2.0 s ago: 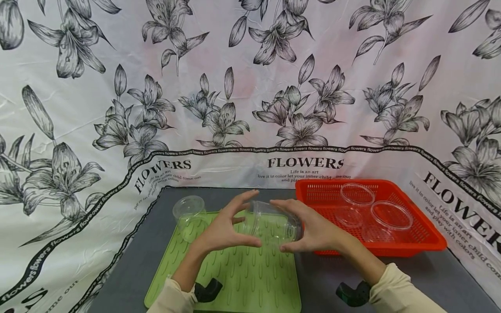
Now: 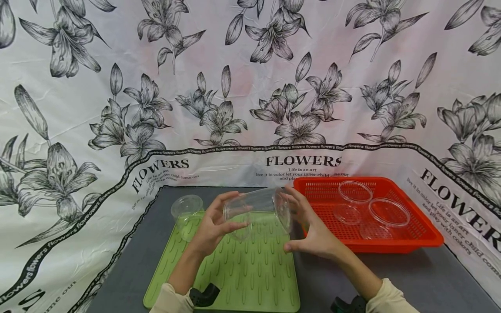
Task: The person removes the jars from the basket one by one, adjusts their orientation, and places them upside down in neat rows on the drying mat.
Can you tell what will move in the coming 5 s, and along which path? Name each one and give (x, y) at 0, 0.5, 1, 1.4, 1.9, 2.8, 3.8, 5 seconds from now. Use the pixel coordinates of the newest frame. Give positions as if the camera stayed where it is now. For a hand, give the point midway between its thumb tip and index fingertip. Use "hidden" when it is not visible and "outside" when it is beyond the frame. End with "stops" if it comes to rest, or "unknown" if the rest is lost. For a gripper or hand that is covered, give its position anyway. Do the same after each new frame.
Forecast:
clear plastic jar: (258, 216) (255, 214) (255, 213) (253, 213) (253, 211) (238, 214) (227, 217) (223, 217)
left hand: (243, 207) (238, 205) (236, 205) (233, 204) (203, 202) unknown
right hand: (288, 215) (279, 211) (273, 207) (270, 205) (268, 204) (245, 206) (233, 207) (229, 208)

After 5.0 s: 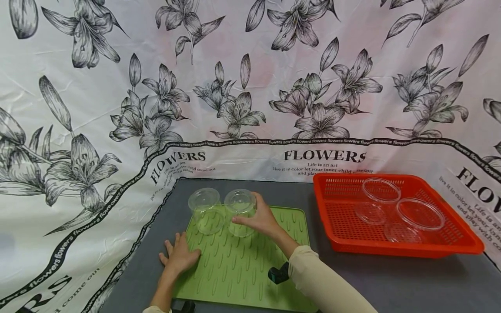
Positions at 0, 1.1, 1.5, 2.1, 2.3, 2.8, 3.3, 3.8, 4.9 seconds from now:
right hand: (246, 204) (257, 201) (263, 199) (278, 197) (281, 197) (292, 191) (311, 187) (340, 179) (395, 185)

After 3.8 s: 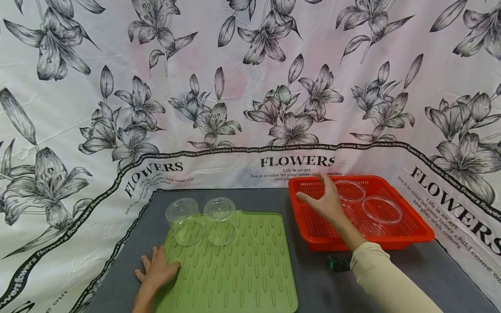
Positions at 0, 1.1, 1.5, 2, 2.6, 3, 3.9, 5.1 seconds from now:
clear plastic jar: (376, 219) (376, 219) (376, 219) (376, 219) (375, 218) (375, 218) (379, 212) (373, 206)
right hand: (311, 181) (359, 184) (374, 188) (388, 197) (387, 207) (386, 208) (389, 200) (384, 191)

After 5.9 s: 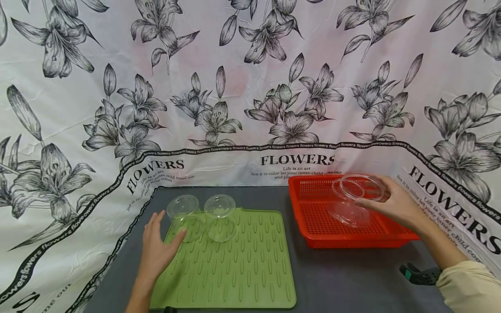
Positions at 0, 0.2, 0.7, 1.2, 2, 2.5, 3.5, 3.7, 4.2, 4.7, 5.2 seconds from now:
clear plastic jar: (359, 201) (356, 201) (343, 200) (335, 201) (313, 209) (293, 220) (276, 231) (274, 230) (268, 226) stops
left hand: (179, 219) (183, 215) (199, 208) (224, 207) (260, 213) (270, 219) (273, 225) (272, 225) (265, 220) stops
right hand: (364, 187) (360, 185) (349, 186) (340, 186) (318, 195) (298, 206) (278, 217) (278, 216) (286, 218) stops

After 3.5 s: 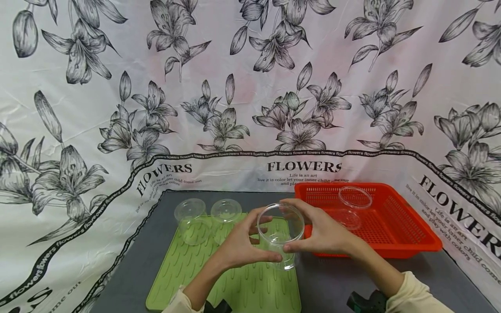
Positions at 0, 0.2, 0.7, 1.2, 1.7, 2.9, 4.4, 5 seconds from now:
clear plastic jar: (282, 236) (281, 235) (274, 231) (272, 227) (275, 229) (277, 239) (276, 242) (273, 235)
left hand: (280, 229) (279, 229) (271, 225) (268, 220) (271, 222) (272, 225) (272, 234) (263, 226)
right hand: (285, 222) (285, 221) (292, 223) (291, 225) (289, 225) (285, 238) (289, 233) (299, 226)

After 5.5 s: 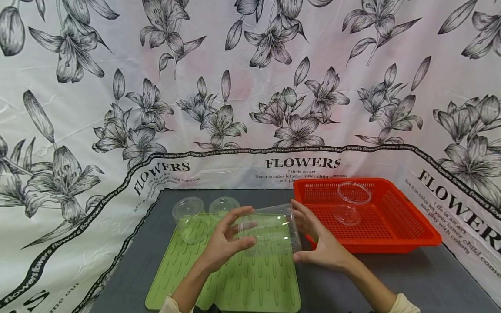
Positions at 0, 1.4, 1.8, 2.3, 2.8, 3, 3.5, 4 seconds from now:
clear plastic jar: (267, 231) (269, 227) (275, 224) (276, 219) (276, 215) (275, 214) (272, 214) (271, 217)
left hand: (257, 222) (245, 219) (232, 221) (208, 223) (190, 230) (185, 232) (184, 238) (186, 246)
right hand: (296, 227) (286, 221) (291, 218) (289, 211) (286, 207) (284, 204) (279, 204) (274, 208)

